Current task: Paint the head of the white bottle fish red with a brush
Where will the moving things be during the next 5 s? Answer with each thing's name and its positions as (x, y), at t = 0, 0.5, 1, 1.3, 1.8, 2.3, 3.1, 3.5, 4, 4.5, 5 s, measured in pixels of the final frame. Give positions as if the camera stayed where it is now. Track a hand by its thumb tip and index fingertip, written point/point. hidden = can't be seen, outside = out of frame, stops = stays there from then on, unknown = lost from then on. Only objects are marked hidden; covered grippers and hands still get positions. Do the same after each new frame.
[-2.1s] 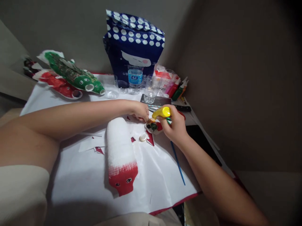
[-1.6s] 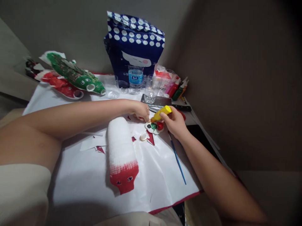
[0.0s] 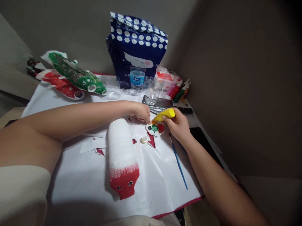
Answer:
right hand: (162, 116)/(165, 113) (164, 125)/(160, 118) (163, 118)/(165, 113) (163, 116)/(163, 113) (161, 117)/(161, 113) (162, 118)/(161, 113) (161, 117)/(161, 114) (161, 117)/(160, 114) (161, 116)/(161, 113) (160, 119)/(161, 114) (162, 111)/(165, 113)

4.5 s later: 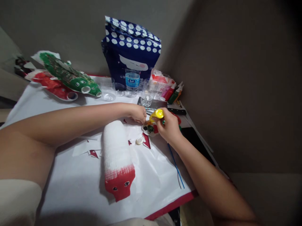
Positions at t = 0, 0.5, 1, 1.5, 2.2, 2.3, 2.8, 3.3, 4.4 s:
yellow paint bottle: (157, 116) (160, 116) (158, 116) (159, 116) (154, 121) (153, 122) (164, 113) (168, 116) (165, 111)
right hand: (156, 119)/(156, 115) (158, 112)/(160, 114) (156, 114)/(160, 114) (158, 116)/(159, 115) (158, 122)/(152, 121) (157, 122)/(152, 122) (162, 109)/(165, 112) (166, 110)/(166, 108) (167, 107)/(168, 107)

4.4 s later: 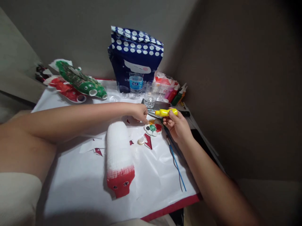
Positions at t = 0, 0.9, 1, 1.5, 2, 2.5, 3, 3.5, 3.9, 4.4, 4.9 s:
yellow paint bottle: (167, 113) (174, 108) (175, 108) (164, 114) (163, 115) (161, 116) (156, 118) (159, 117) (161, 116) (159, 117) (157, 117)
left hand: (146, 125)/(142, 121) (155, 115)/(151, 117) (152, 113)/(147, 115) (138, 114)/(135, 114) (146, 123)/(142, 122) (149, 126)/(145, 125) (149, 127)/(145, 127) (149, 128)/(145, 127) (150, 128)/(144, 127) (146, 125)/(140, 124) (147, 127)/(142, 127)
right hand: (168, 109)/(170, 109) (180, 105)/(177, 104) (180, 104)/(178, 104) (165, 112)/(168, 108) (160, 116)/(165, 108) (159, 117)/(162, 112) (155, 123)/(154, 115) (156, 120)/(158, 114) (158, 119)/(161, 112) (156, 120)/(159, 113) (154, 120)/(157, 114)

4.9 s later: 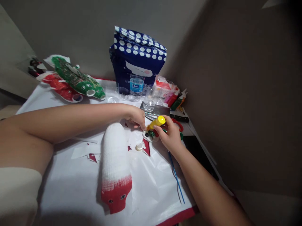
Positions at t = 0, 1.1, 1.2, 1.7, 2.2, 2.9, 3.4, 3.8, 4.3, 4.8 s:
left hand: (145, 131)/(140, 131) (148, 130)/(145, 128) (148, 130)/(145, 129) (146, 130)/(141, 130) (148, 127)/(142, 128) (147, 129)/(143, 128) (149, 130)/(145, 128) (151, 129)/(147, 127) (150, 128)/(147, 126) unknown

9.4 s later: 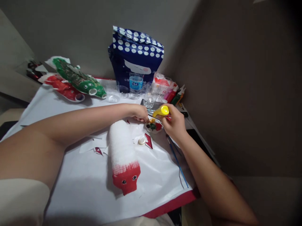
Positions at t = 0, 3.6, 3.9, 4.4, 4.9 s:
right hand: (158, 117)/(157, 111) (158, 116)/(160, 111) (159, 112)/(164, 110) (167, 106)/(167, 111) (169, 105)/(166, 111)

